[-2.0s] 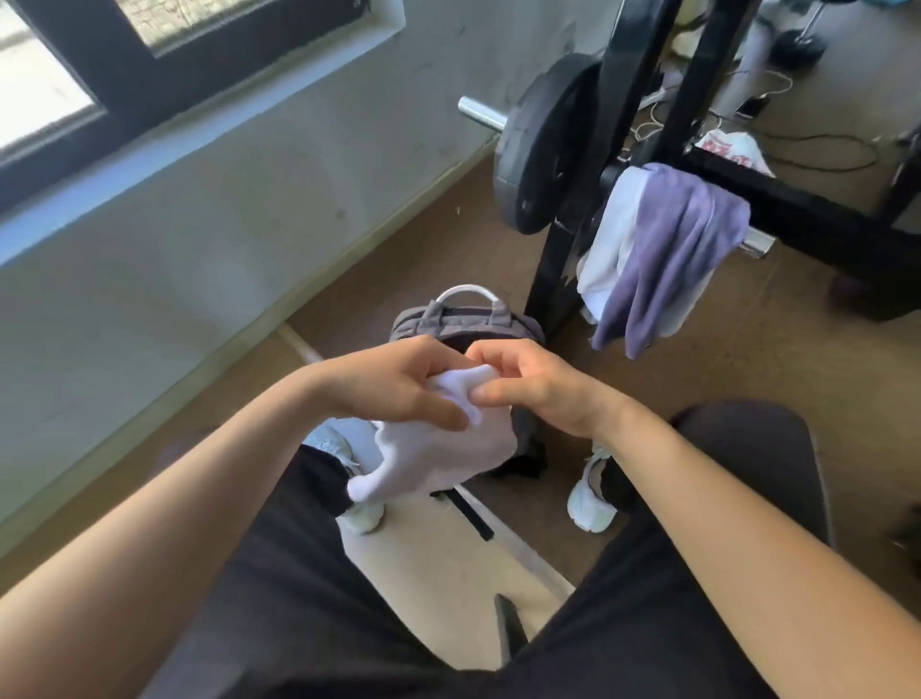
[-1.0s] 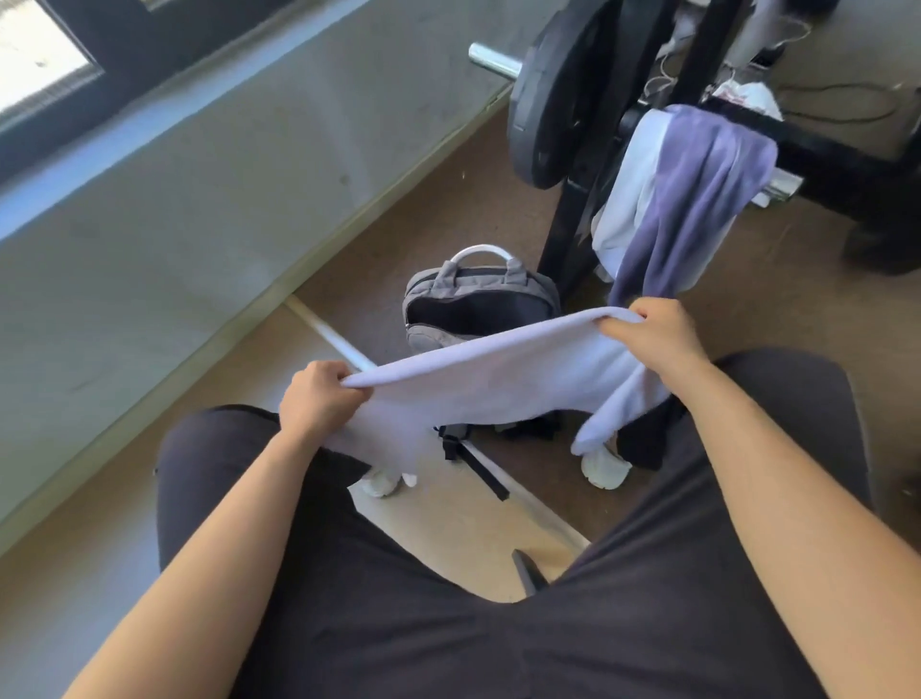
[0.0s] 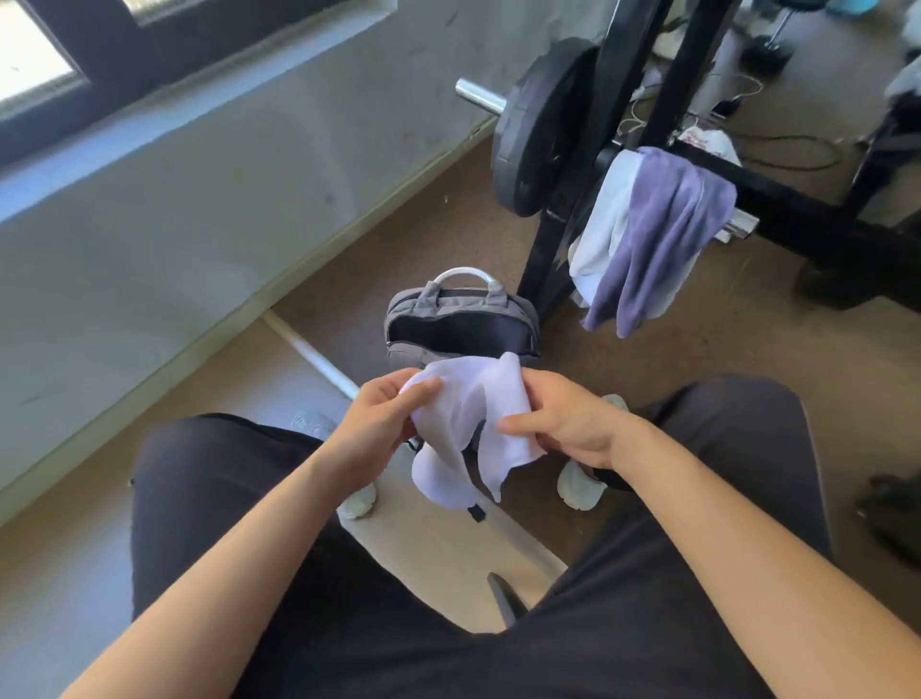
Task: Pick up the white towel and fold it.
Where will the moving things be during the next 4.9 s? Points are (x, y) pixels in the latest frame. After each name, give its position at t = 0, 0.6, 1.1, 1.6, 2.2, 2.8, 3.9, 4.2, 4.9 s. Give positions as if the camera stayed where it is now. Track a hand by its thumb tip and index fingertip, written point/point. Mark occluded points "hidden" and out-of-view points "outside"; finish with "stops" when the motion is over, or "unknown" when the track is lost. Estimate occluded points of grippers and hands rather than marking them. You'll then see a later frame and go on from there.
white towel: (468, 418) (438, 434) (455, 457) (455, 450) (475, 440) (490, 390) (500, 382) (471, 385) (445, 455)
left hand: (439, 379)/(441, 400) (430, 377)/(435, 394) (439, 382)/(461, 391) (456, 406)/(460, 411) (455, 438)/(439, 435) (412, 419)/(392, 425) (407, 388)/(403, 390) (374, 352)/(363, 339) (346, 378)/(349, 382)
right hand: (494, 422)/(484, 388) (462, 420)/(449, 392) (454, 408)/(450, 408) (457, 391)/(467, 380) (472, 370)/(469, 370) (552, 326)/(544, 329) (595, 307)/(588, 312) (580, 325)/(577, 334) (557, 402)/(558, 408)

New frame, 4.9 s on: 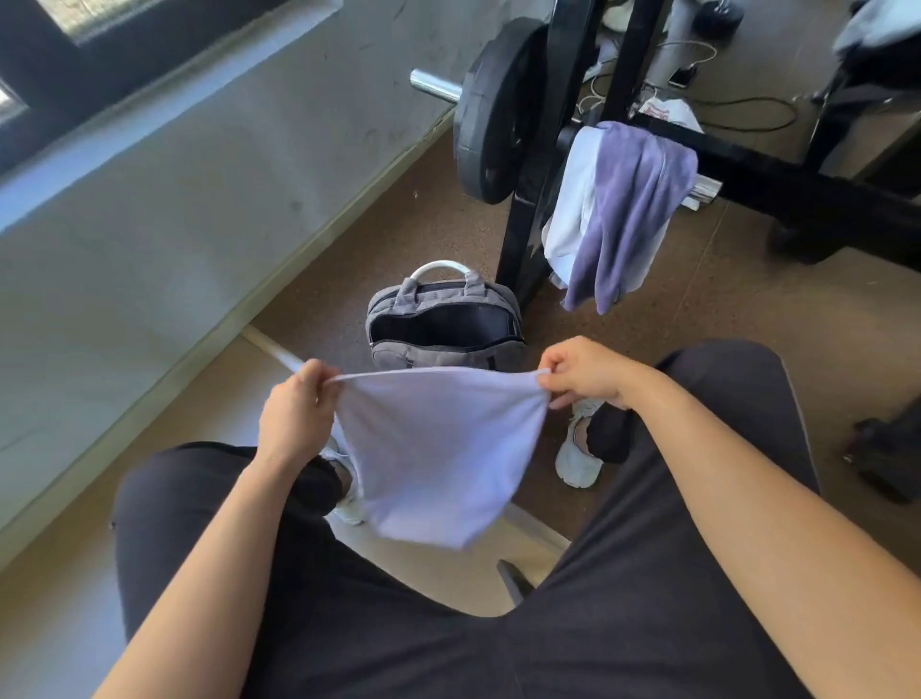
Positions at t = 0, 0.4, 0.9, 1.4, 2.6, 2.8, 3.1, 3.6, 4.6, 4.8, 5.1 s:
white towel: (439, 450) (438, 378) (444, 406) (448, 424) (476, 386) (486, 379) (488, 373) (480, 348) (476, 382) (468, 390) (457, 382)
left hand: (331, 385)/(334, 388) (322, 357)/(327, 370) (385, 362)/(374, 382) (445, 393)/(439, 385) (409, 435)/(415, 440) (433, 466)/(432, 439) (469, 449)/(457, 398) (387, 382)/(393, 386) (390, 356)/(393, 365) (432, 367)/(428, 361) (473, 399)/(452, 366)
right hand: (543, 385)/(545, 390) (540, 341)/(539, 349) (500, 345)/(503, 349) (459, 396)/(443, 385) (511, 342)/(501, 341) (526, 331)/(514, 324) (534, 320)/(525, 311) (568, 293)/(571, 291) (544, 311)/(547, 313) (501, 336)/(504, 340) (468, 340)/(461, 356)

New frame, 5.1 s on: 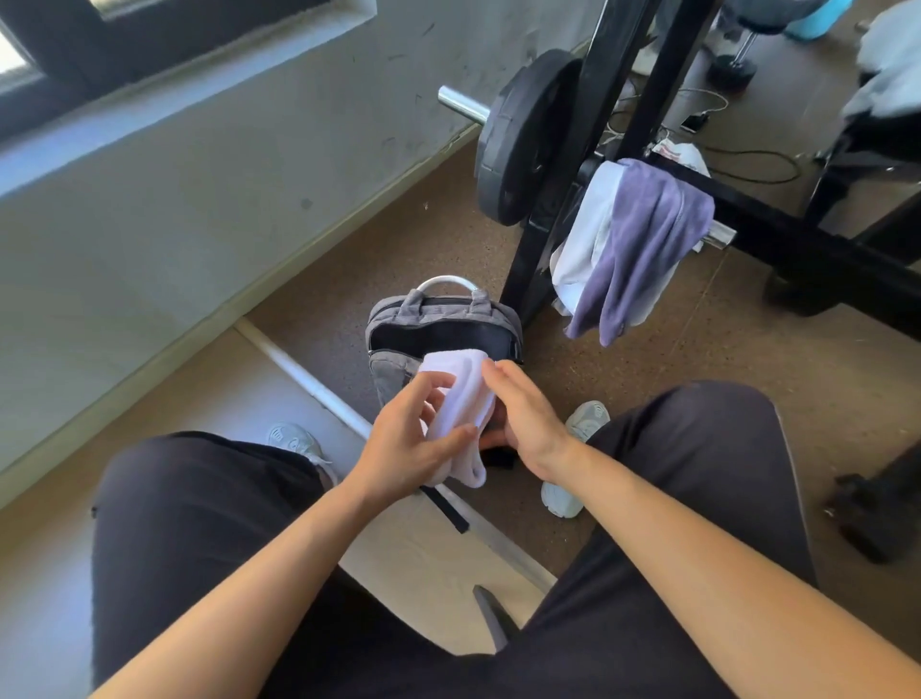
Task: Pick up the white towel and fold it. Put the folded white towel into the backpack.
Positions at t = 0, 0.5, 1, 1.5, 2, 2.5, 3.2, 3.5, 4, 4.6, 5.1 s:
white towel: (460, 404) (471, 387) (452, 368) (443, 387) (446, 381) (445, 399) (448, 431) (450, 441) (482, 386) (477, 284) (457, 381)
left hand: (475, 423)/(457, 386) (453, 428)/(469, 427) (404, 362)/(449, 379) (425, 385)/(422, 361) (406, 386)/(412, 353) (404, 401)/(404, 396) (428, 442)/(429, 404) (445, 458)/(442, 414) (416, 350)/(419, 321) (433, 386)/(432, 328) (438, 401)/(426, 324)
right hand: (476, 363)/(466, 377) (485, 389)/(486, 361) (476, 390)/(467, 352) (467, 395)/(455, 379) (473, 388)/(457, 368) (489, 381)/(476, 365) (504, 422)/(482, 420) (453, 477)/(430, 405) (502, 408)/(490, 378) (469, 304)/(487, 276) (469, 397)/(474, 377)

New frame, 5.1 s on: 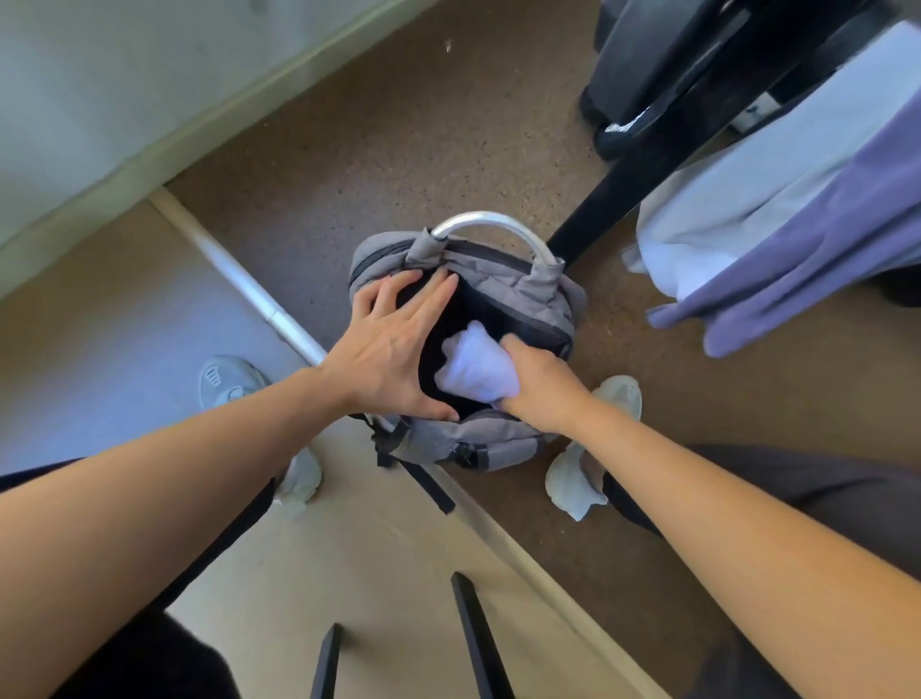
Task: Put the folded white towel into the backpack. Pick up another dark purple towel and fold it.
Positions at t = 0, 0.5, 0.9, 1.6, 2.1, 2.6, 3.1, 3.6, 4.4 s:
white towel: (478, 366) (452, 368) (456, 364) (521, 375) (521, 375) (521, 375) (521, 375) hidden hidden
dark purple towel: (820, 245) (820, 245) (820, 245) (820, 245) (867, 207) (863, 216) (913, 41) (912, 168) (504, 588)
left hand: (454, 418)/(448, 281) (450, 417)/(458, 274) (454, 403)/(462, 267) (491, 362)/(496, 359) (813, 263)/(792, 215) outside outside outside (646, 679)/(634, 635)
right hand: (494, 396)/(505, 366) (488, 403)/(481, 361) (470, 386)/(470, 347) (697, 302)/(687, 291) outside outside (874, 212)/outside (857, 219)/(916, 156) outside/(571, 616)

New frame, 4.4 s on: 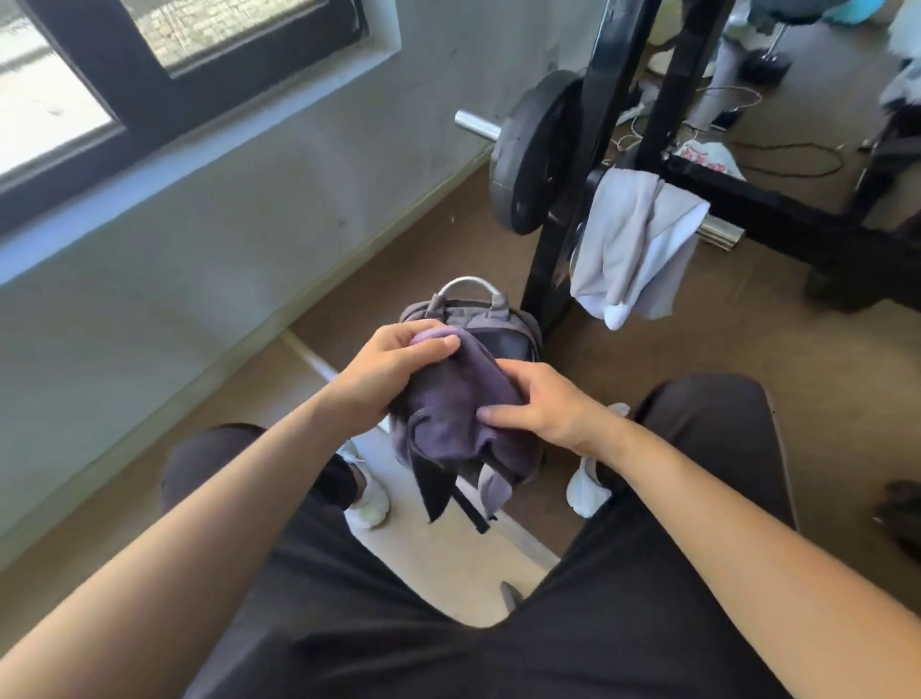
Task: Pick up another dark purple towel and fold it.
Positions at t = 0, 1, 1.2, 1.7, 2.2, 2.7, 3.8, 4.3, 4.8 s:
dark purple towel: (458, 411) (467, 452) (430, 494) (431, 478) (454, 463) (446, 425) (487, 461) (475, 460) (477, 461)
left hand: (455, 345)/(463, 351) (463, 435)/(441, 434) (458, 441)/(442, 434) (429, 449)/(418, 439) (394, 399)/(378, 398) (344, 397)/(339, 400) (478, 430)/(484, 429) (477, 414)/(482, 412) (459, 427)/(476, 403)
right hand: (476, 408)/(466, 382) (502, 386)/(504, 367) (478, 433)/(464, 412) (456, 474)/(453, 464) (502, 430)/(523, 444) (542, 401)/(588, 396) (479, 399)/(471, 416) (474, 405)/(464, 410) (484, 389)/(479, 400)

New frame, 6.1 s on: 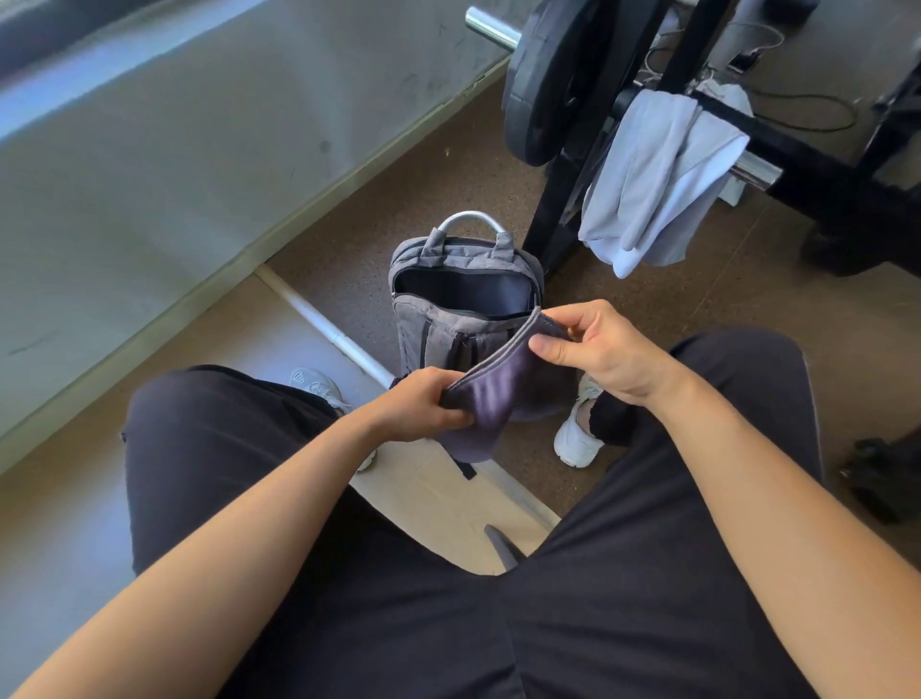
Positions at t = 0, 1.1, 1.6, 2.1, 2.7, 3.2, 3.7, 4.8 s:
dark purple towel: (504, 386) (467, 342) (475, 337) (475, 362) (476, 370) (478, 394) (475, 380) (518, 343)
left hand: (464, 422)/(459, 415) (363, 294)/(359, 328) (391, 303)/(390, 329) (471, 339)/(453, 359) (473, 364)/(471, 358) (476, 370)/(464, 357) (466, 355)/(466, 324) (436, 407)/(450, 402)
right hand: (529, 342)/(513, 337) (586, 290)/(577, 295) (566, 298)/(561, 306) (488, 339)/(481, 332) (494, 351)/(483, 278) (490, 361)/(486, 346) (492, 344)/(487, 335) (605, 273)/(610, 272)

